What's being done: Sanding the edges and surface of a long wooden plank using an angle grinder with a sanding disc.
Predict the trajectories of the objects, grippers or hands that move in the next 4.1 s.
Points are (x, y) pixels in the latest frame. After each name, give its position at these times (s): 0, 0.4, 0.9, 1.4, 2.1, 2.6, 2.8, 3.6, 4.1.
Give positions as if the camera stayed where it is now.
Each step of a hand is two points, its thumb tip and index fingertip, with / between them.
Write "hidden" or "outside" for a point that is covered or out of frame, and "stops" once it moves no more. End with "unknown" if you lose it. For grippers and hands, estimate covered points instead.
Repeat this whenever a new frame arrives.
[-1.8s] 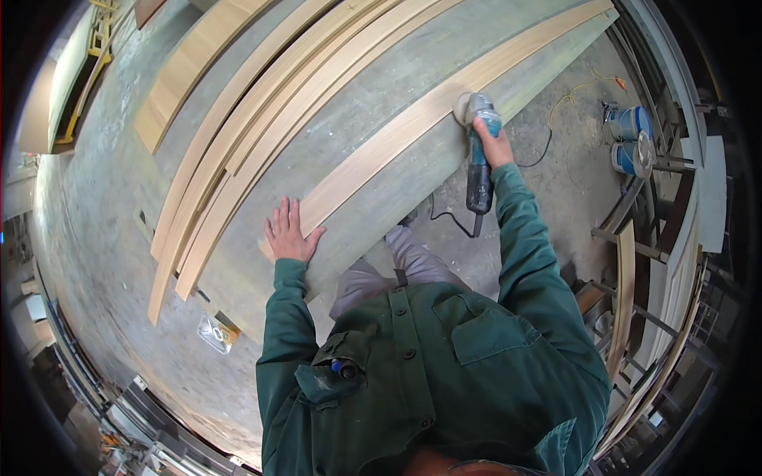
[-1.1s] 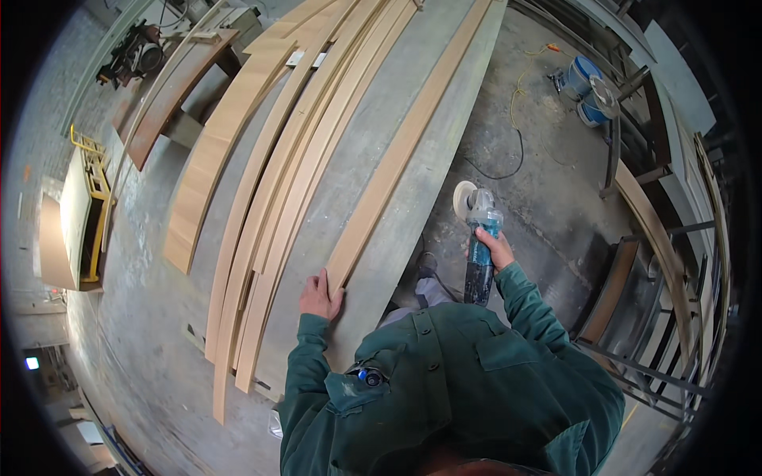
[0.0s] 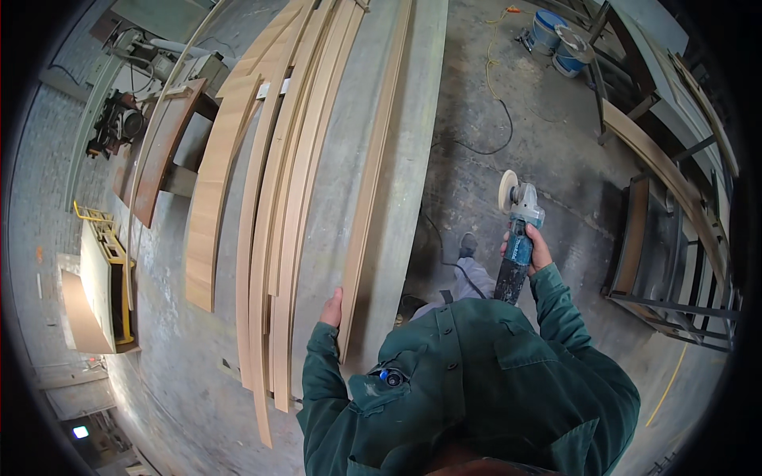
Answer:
teal angle grinder with sanding disc: (520, 236) (551, 187) (570, 157) (537, 88) (442, 43) (439, 39) (437, 39) (421, 32) (421, 32)
long light wooden plank: (380, 137) (381, 85) (387, 62) (392, 55) (390, 74) (389, 79) (387, 80) (376, 99) (371, 114)
black marker pen: (394, 378) (394, 378) (394, 378) (394, 378) (394, 378) (394, 378) (394, 378) (394, 378) (503, 85)
left hand: (336, 288)/(347, 297) (346, 280)/(322, 274) (375, 174)/(345, 162) (378, 140)/(362, 137) (379, 117)/(371, 119) (379, 109)/(374, 114) (379, 107)/(374, 110) (375, 110)/(369, 107) (377, 107)/(371, 103)
right hand: (529, 223)/(511, 226) (561, 177)/(541, 176) (581, 154)/(563, 146) (538, 80)/(530, 86) (450, 45)/(437, 34) (446, 41)/(426, 32) (444, 40)/(424, 33) (421, 15)/(403, 18) (446, 6)/(435, 9)

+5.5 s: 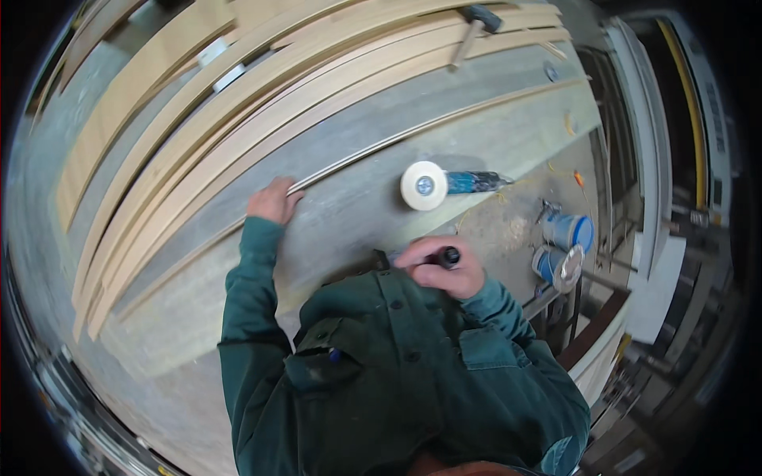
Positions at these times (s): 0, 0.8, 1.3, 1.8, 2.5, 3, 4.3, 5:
long light wooden plank: (327, 170) (346, 162) (344, 161) (333, 162) (309, 176) (311, 185) (324, 191) (314, 159)
black marker pen: (443, 257) (391, 259) (387, 256) (435, 227) (453, 193) (448, 195) (419, 230) (402, 205)
left hand: (301, 194)/(292, 185) (295, 197)/(288, 189) (297, 192)/(285, 188) (282, 176)/(273, 181) (326, 189)/(303, 163) (326, 187)/(310, 171) (291, 230)/(267, 200) (302, 203)/(297, 187)
right hand: (416, 276)/(399, 262) (402, 269)/(384, 256) (401, 267)/(386, 254) (462, 201)/(438, 209) (451, 175)/(438, 189) (439, 181)/(428, 196) (409, 213)/(405, 222) (404, 196)/(392, 196)

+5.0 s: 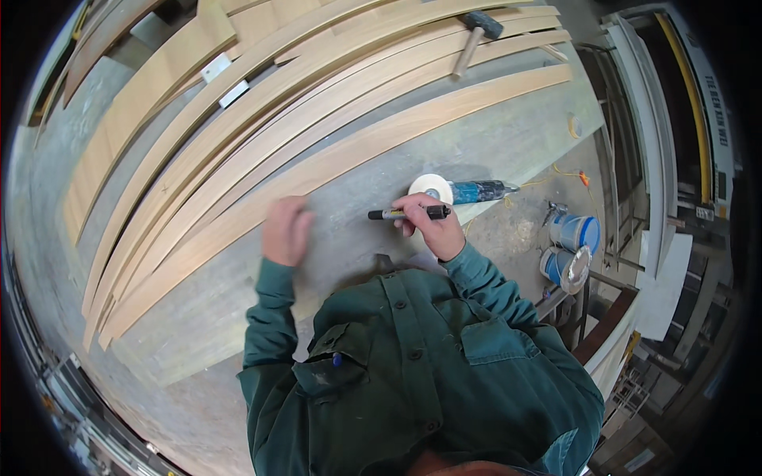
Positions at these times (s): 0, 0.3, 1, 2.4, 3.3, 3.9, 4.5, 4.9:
long light wooden plank: (321, 167) (321, 167) (321, 167) (242, 163) (208, 188) stops
black marker pen: (408, 214) (395, 210) (369, 167) (397, 57) (327, 223) (311, 317) (345, 426) (344, 439)
left hand: (309, 216)/(304, 201) (369, 238)/(361, 222) (318, 244)/(324, 242) (218, 204)/(191, 177) (333, 325)/(315, 324) (365, 407)/(362, 395) (389, 463)/(385, 474) outside
right hand: (408, 208)/(397, 208) (378, 211)/(375, 212) (344, 177)/(341, 164) (392, 85)/(367, 60) (339, 302)/(322, 304) (350, 415)/(349, 413) outside/(375, 473) outside

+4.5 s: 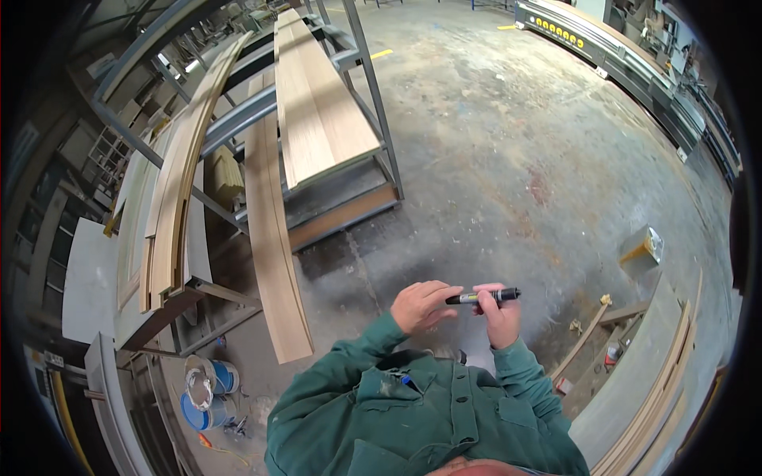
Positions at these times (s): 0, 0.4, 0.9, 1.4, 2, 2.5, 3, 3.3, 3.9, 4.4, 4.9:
long light wooden plank: (187, 143) (187, 143) (187, 143) (183, 135) (313, 363) (481, 431) (534, 440) (548, 427) outside outside outside
black marker pen: (483, 296) (492, 346) (437, 374) (576, 344) stops
left hand: (454, 314)/(459, 287) (390, 206)/(372, 177) (200, 242)/(174, 232) (183, 279)/(162, 254) outside (525, 442)/(495, 472) (574, 435)/(554, 470) (603, 409)/(586, 445) (602, 414)/(600, 450) (582, 445)/(586, 468) (559, 444)/(564, 460)
right hand: (483, 294)/(477, 292) (540, 339)/(527, 332) (463, 368)/(455, 350) (394, 350)/(349, 347) (256, 228)/(237, 262) (402, 373)/(384, 388) (428, 387)/(404, 408) (407, 388)/(385, 411) outside outside outside

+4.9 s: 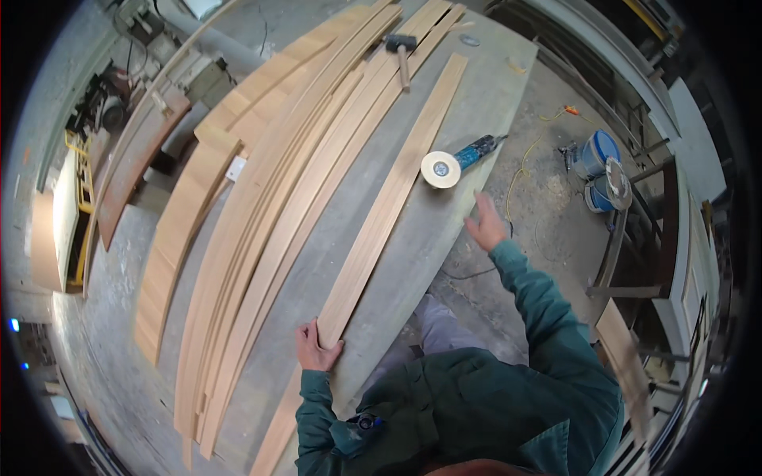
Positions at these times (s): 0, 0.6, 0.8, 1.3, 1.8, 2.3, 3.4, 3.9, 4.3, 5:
teal angle grinder with sanding disc: (463, 158) (459, 188) (464, 271) (387, 453) (298, 475) outside outside outside outside outside
long light wooden plank: (375, 232) (348, 314) (336, 347) (293, 440) (293, 440) (293, 440) (304, 402) (301, 405) (301, 404) (306, 394)
left hand: (342, 343)/(317, 319) (352, 335)/(321, 323) (354, 342)/(323, 332) (433, 435)/(410, 405) (349, 455)/(323, 455) unknown
right hand: (468, 221)/(478, 190) (474, 193)/(467, 179) (464, 270)/(460, 246) (403, 443)/(358, 420) (298, 462)/(294, 452) outside/(269, 464) outside/(299, 466) outside/(286, 474) outside (298, 466)/(306, 451)

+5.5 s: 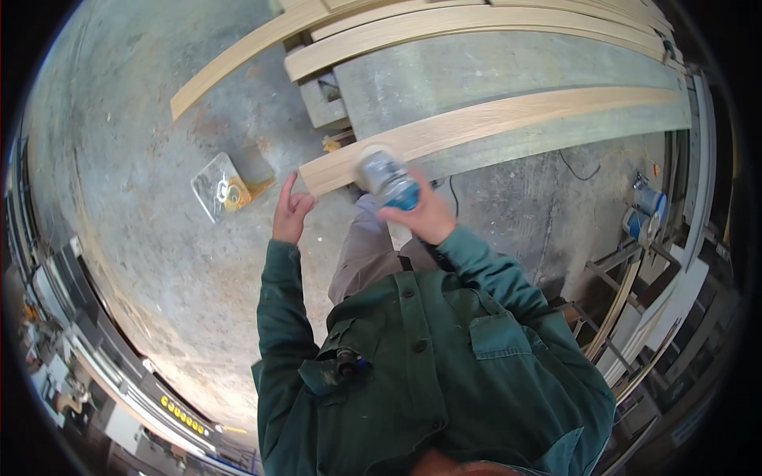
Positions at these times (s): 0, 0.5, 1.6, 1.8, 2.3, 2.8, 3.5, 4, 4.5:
teal angle grinder with sanding disc: (394, 188) (457, 138) (534, 140) (570, 130) (638, 128) (623, 118) (608, 102) (655, 110) (644, 117)
long light wooden plank: (494, 117) (514, 110) (535, 97) (546, 96) (570, 95) (555, 101) (574, 97) (590, 95) (591, 94)
left hand: (311, 200)/(294, 174) (370, 179)/(361, 149) (466, 143)/(459, 100) unknown
right hand: (385, 214)/(411, 170) (447, 156)/(466, 132) (536, 157)/(539, 131) (571, 141)/(570, 125) (639, 118)/(632, 118) (625, 114)/(619, 111) (613, 112)/(604, 96) (656, 101)/(648, 102) (646, 121)/(640, 113)

